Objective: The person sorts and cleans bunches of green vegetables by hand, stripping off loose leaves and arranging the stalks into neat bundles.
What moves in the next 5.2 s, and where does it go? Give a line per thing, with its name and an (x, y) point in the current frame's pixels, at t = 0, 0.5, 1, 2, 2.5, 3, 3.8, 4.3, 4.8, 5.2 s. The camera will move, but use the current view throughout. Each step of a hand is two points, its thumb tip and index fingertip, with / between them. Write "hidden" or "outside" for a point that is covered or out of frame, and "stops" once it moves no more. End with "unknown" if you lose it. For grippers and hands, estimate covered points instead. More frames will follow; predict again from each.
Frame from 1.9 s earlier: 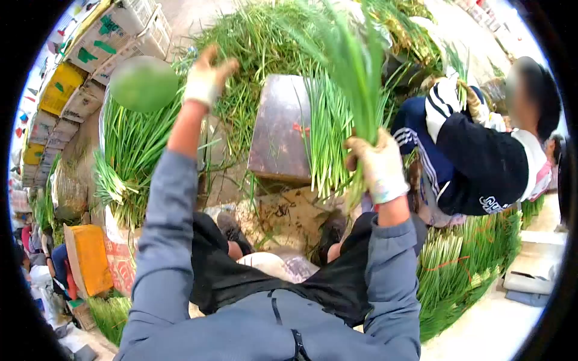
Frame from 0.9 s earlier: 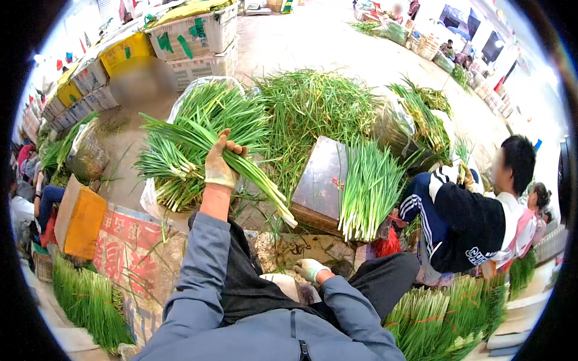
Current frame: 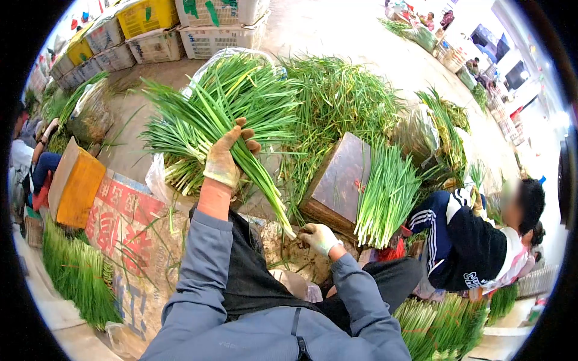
small bunch of green stalks: (230, 144) (238, 144) (246, 140) (356, 200) (348, 215) (385, 208) (336, 200) (321, 203) (319, 210) (328, 208)
left hand: (236, 128)/(243, 122) (254, 133)/(254, 133) (262, 136)/(264, 134) (328, 231)/(323, 234) (326, 222)/(322, 223) (359, 63)/(340, 53) (345, 211)/(347, 209) (328, 220)/(336, 203) (326, 225)/(336, 212) (333, 226)/(341, 214)
right hand: (301, 229)/(304, 222) (301, 235)/(302, 231) (308, 224)/(317, 204) (352, 224)/(350, 219) (349, 240)/(345, 236) (376, 227)/(375, 224) (332, 258)/(344, 235) (340, 262)/(343, 254) (322, 271)/(322, 264) (325, 255)/(327, 248)

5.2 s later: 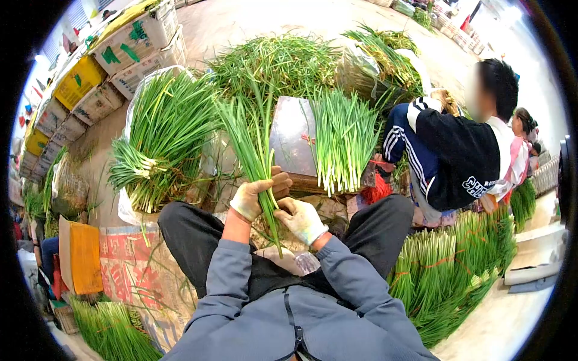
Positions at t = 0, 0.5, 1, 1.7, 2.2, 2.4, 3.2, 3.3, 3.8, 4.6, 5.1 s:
small bunch of green stalks: (258, 167) (257, 168) (256, 170) (264, 170) (267, 167) (273, 162) (223, 149) (227, 152) (261, 158) (250, 163) (258, 161)
left hand: (267, 181)/(277, 168) (268, 180)/(275, 171) (270, 180)/(274, 173) (276, 179)/(278, 174) (274, 169)/(277, 164) (284, 174)/(286, 167) (227, 144)/(236, 141) (230, 147)/(238, 144) (267, 167)/(272, 159) (267, 174)/(265, 164) (273, 175)/(274, 174)
right hand: (277, 214)/(279, 206) (283, 218)/(286, 211) (285, 193)/(286, 189) (288, 186)/(288, 185) (290, 186)/(292, 176) (288, 188)/(291, 183) (300, 218)/(306, 208) (295, 210)/(303, 194) (291, 212)/(289, 206) (302, 194)/(303, 188) (282, 200)/(288, 193)

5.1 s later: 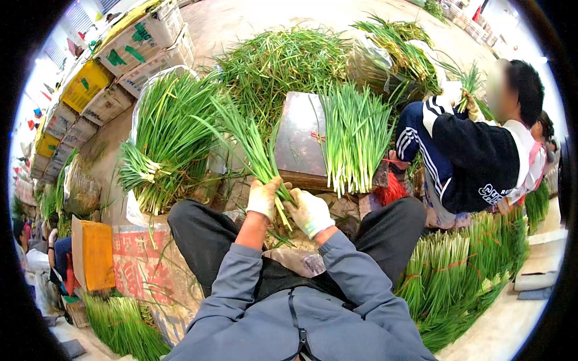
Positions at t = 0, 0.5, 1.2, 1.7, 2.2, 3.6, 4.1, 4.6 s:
small bunch of green stalks: (262, 164) (251, 163) (243, 164) (267, 162) (317, 135) hidden hidden hidden
large bundle of cleaned green stalks: (354, 141) (354, 141) (354, 141) (354, 141) (354, 141) (352, 128) (358, 134) (333, 122)
left hand: (278, 178)/(279, 177) (269, 170)/(264, 166) (261, 169)/(255, 159) (282, 185)/(283, 178) (311, 201)/(303, 187) (264, 136)/(253, 126) (348, 158)/(330, 153) (213, 151)/(207, 144)
right hand: (287, 204)/(294, 196) (300, 195)/(297, 193) (322, 246)/(325, 236) (290, 198)/(291, 194) (301, 168)/(309, 162) (352, 152)/(366, 144) (367, 160)/(375, 165) (338, 151)/(345, 136)

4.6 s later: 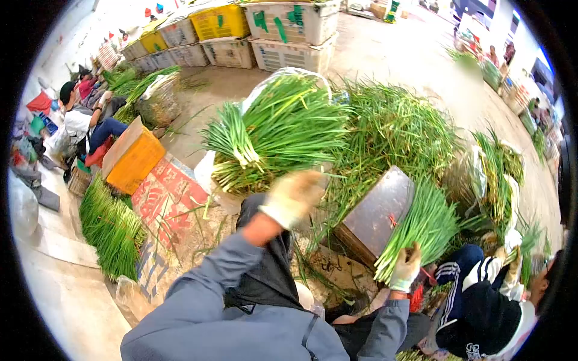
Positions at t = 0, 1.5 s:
bunch of green stalks with pale ends: (233, 137) (265, 153)
large bundle of cleaned green stalks: (415, 230) (396, 239)
left hand: (320, 195)/(316, 182) (271, 172)/(279, 165)
right hand: (402, 251)/(415, 243) (276, 223)/(293, 204)

